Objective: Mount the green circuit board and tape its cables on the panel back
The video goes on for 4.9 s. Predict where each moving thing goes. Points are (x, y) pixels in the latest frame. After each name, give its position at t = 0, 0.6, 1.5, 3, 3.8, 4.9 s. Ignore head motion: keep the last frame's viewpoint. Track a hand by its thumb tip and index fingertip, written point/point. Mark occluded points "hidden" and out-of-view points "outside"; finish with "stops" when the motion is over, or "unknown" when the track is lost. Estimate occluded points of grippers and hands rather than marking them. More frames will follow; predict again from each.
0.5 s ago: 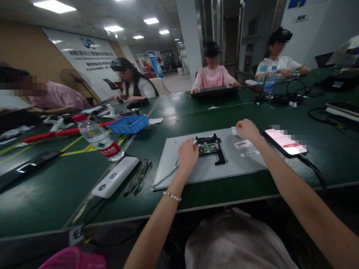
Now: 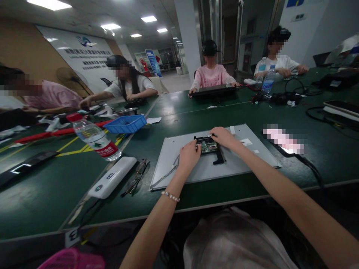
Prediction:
left hand: (200, 145)/(198, 141) (200, 145)/(199, 141) (198, 144)/(195, 138) (201, 144)/(197, 136) (215, 157)/(217, 146) (214, 157)/(217, 146)
right hand: (213, 136)/(209, 135) (212, 136)/(208, 137) (225, 132)/(221, 133) (222, 133)/(222, 134) (213, 132)/(212, 133) (210, 135)/(207, 137)

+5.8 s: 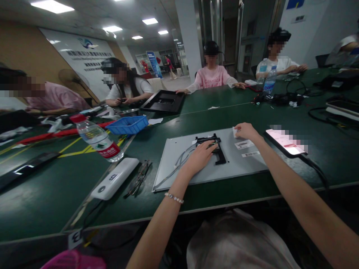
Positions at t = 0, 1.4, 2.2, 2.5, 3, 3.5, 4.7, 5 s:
white tape strip: (235, 132) (219, 149) (226, 153) (226, 153) (222, 153) (222, 139) (238, 133) (238, 133)
left hand: (211, 154)/(218, 146) (206, 148)/(211, 138) (216, 157)/(226, 155) (216, 157)/(226, 154) (212, 150)/(217, 145) (198, 142)/(201, 137) (200, 145)/(197, 142) (201, 146)/(198, 142)
right hand: (237, 135)/(235, 130) (232, 150)/(226, 151) (231, 150)/(227, 153) (229, 154)/(226, 156) (225, 146)/(225, 148) (229, 137)/(225, 137) (210, 137)/(209, 138) (214, 131)/(211, 132)

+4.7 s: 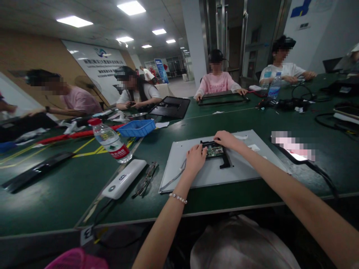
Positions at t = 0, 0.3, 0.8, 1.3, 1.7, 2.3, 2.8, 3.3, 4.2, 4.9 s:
right hand: (216, 141)/(214, 141) (219, 135)/(216, 136) (227, 135)/(222, 134) (224, 138)/(222, 138) (225, 136)/(222, 137) (218, 140)/(215, 141) (216, 140)/(213, 141) (216, 140)/(214, 141) (214, 140)/(213, 141) (227, 136)/(222, 137)

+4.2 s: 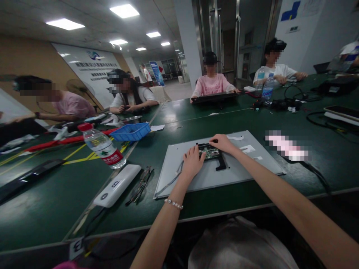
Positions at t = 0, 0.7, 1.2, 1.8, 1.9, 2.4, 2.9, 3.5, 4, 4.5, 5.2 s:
left hand: (204, 153)/(198, 146) (203, 151)/(197, 146) (196, 151)/(196, 146) (200, 152)/(200, 148) (200, 152)/(199, 148) (203, 153)/(200, 148) stops
right hand: (210, 142)/(210, 143) (222, 138)/(218, 139) (220, 141)/(217, 140) (221, 139)/(218, 141) (221, 139)/(218, 141) (212, 141)/(209, 141) (211, 142)/(209, 144) (210, 144)/(209, 144) (210, 143)/(209, 143) stops

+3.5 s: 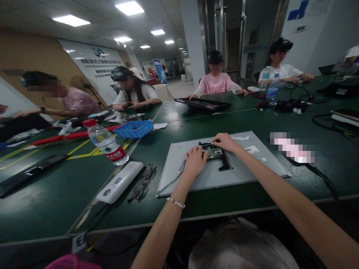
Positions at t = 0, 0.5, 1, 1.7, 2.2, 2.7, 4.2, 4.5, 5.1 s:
grey cable bundle: (181, 170) (181, 170) (181, 170) (181, 170) (181, 170) (181, 170) (173, 174) (171, 177) (188, 161)
left hand: (207, 152)/(203, 147) (207, 152)/(202, 146) (206, 152)/(202, 146) (207, 152)/(203, 146) (207, 152)/(201, 145) (201, 149)/(201, 144) (191, 151)/(191, 153) (191, 149)/(193, 148) (192, 151)/(188, 150)
right hand: (213, 143)/(212, 143) (213, 142)/(212, 143) (213, 142)/(212, 142) (214, 140)/(213, 141) (227, 135)/(225, 136) (225, 139)/(225, 139) (226, 138)/(224, 139) (226, 138)/(224, 140) (224, 140)/(223, 141)

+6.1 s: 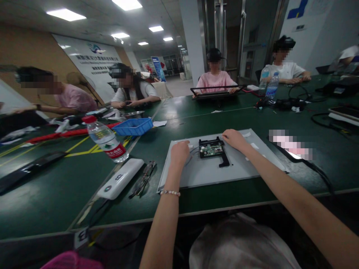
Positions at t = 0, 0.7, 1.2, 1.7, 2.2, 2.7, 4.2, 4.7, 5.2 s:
grey cable bundle: (188, 158) (184, 162) (180, 167) (176, 173) stops
right hand: (223, 136)/(223, 138) (224, 136)/(223, 138) (225, 136)/(223, 137) (225, 136)/(222, 137) (224, 136)/(223, 137) (224, 135)/(223, 136) (215, 140)/(213, 141) stops

